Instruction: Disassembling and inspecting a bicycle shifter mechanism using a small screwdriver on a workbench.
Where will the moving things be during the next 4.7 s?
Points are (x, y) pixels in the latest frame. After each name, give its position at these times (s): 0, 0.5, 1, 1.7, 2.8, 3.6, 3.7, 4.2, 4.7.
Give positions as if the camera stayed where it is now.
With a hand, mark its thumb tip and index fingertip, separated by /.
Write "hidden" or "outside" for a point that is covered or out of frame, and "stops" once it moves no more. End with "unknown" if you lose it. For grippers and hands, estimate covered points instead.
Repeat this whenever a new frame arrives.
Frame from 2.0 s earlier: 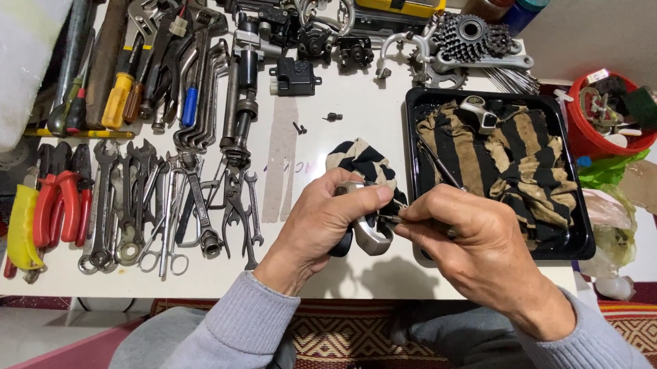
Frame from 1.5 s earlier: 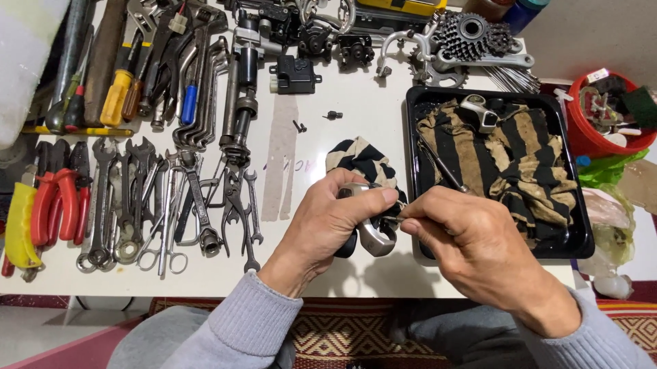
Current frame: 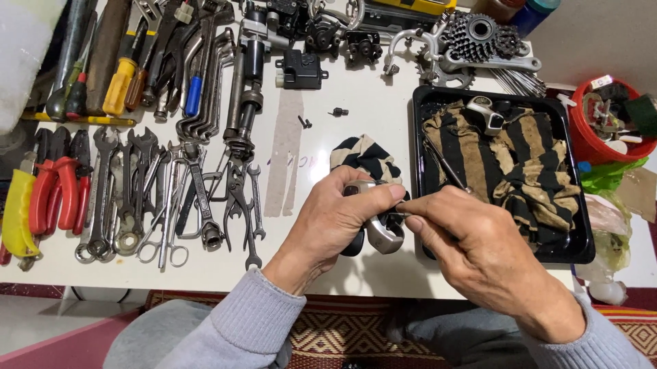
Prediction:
shifter body with silver clamp: (378, 219) (380, 221) (386, 217) (391, 222) (390, 203) (392, 199) (390, 198) (396, 200) (397, 201)
black shifter lever with round spool: (353, 244) (355, 245) (364, 238) (365, 241) (383, 233) (385, 230) (384, 227) (388, 233) (387, 234)
small screwdriver with clear handle: (402, 213) (405, 214) (428, 216) (458, 219) hidden (466, 208) (464, 206) (471, 215) (471, 224)
left hand: (401, 190)/(376, 185) (402, 190)/(381, 192) (399, 190)/(392, 186) (404, 198)/(392, 187) (402, 211)/(399, 175) (400, 211)/(396, 173) (399, 208)/(396, 169) (405, 214)/(404, 172) (404, 216)/(404, 172)
right hand: (410, 222)/(396, 212) (419, 205)/(416, 215) (400, 202)/(386, 186) (407, 198)/(407, 196) (413, 221)/(405, 179) (413, 211)/(407, 210) (411, 208)/(408, 208) (417, 212)/(411, 213) (417, 213)/(412, 212)

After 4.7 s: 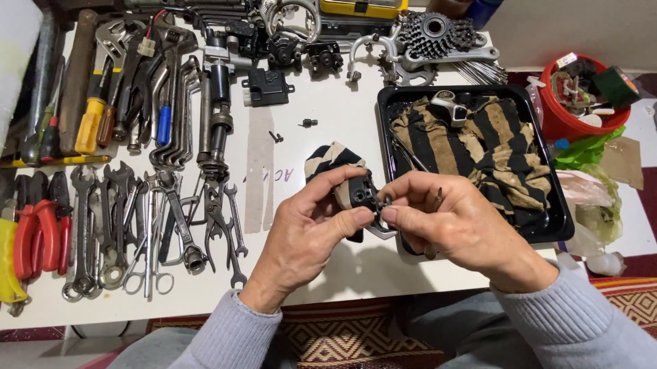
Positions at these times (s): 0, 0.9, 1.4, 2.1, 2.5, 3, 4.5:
shifter body with silver clamp: (361, 202) (358, 201) (354, 199) (350, 201) (348, 201) (343, 199) (320, 189)
black plastic shifter cover: (374, 198) (386, 185) (388, 184) (391, 187) (393, 183) (390, 174) (372, 174)
black shifter lever with round spool: (356, 235) (357, 201) (357, 192) (357, 190) (355, 190) (350, 189) (329, 177)
small screwdriver with clear handle: (435, 215) (433, 220) (431, 221) (429, 227) (430, 223) (426, 217) (416, 169)
left hand: (369, 216)/(366, 173) (359, 205)/(363, 171) (344, 194)/(358, 163) (339, 189)/(356, 159) (338, 189)/(355, 159) (328, 185)/(350, 158) (303, 170)/(330, 155)
right hand: (384, 211)/(380, 211) (391, 200)/(387, 207) (388, 201)/(383, 204) (386, 207)/(373, 209) (389, 201)/(367, 193) (386, 192)/(381, 190) (378, 179)/(373, 173)

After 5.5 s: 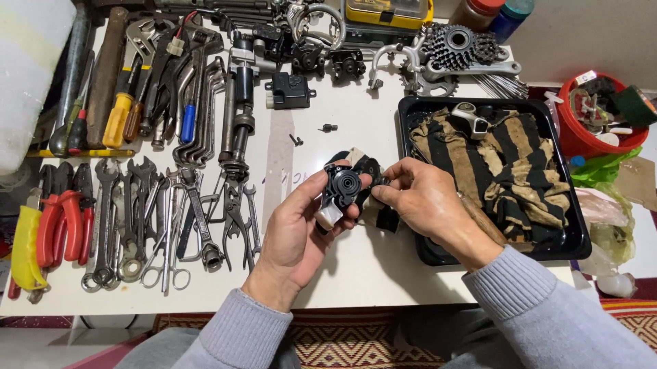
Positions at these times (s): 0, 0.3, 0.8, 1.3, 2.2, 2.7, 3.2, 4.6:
shifter body with silver clamp: (338, 196) (337, 195) (341, 200) (341, 200) (348, 203) (352, 203) (360, 203) (354, 200)
black shifter lever with round spool: (347, 184) (346, 184) (352, 189) (354, 189) (359, 191) (361, 191) (370, 192) (373, 197)
left hand: (323, 176)/(349, 165) (322, 175)/(348, 162) (329, 179)/(353, 167) (330, 177)/(359, 168) (337, 182)/(359, 170) (339, 184)/(356, 169) (351, 189)/(361, 168) (342, 183)/(359, 175)
right hand: (374, 189)/(383, 183) (369, 192)/(381, 186) (375, 190)/(373, 174) (366, 204)/(367, 180) (363, 211)/(367, 177) (361, 214)/(365, 180) (370, 208)/(367, 177) (381, 196)/(378, 170)

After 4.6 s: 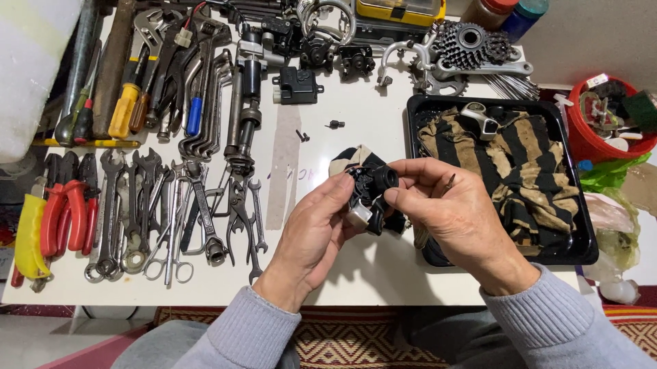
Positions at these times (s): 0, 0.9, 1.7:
shifter body with silver clamp: (361, 197) (343, 194) (342, 197)
black shifter lever with round spool: (381, 195) (387, 201) (380, 208)
small screwdriver with clear handle: (435, 212) (427, 222) (415, 235)
left hand: (350, 179)/(367, 172) (330, 176)/(348, 169) (365, 190)/(357, 176)
right hand: (389, 194)/(387, 168) (398, 190)/(395, 176) (387, 200)/(370, 191)

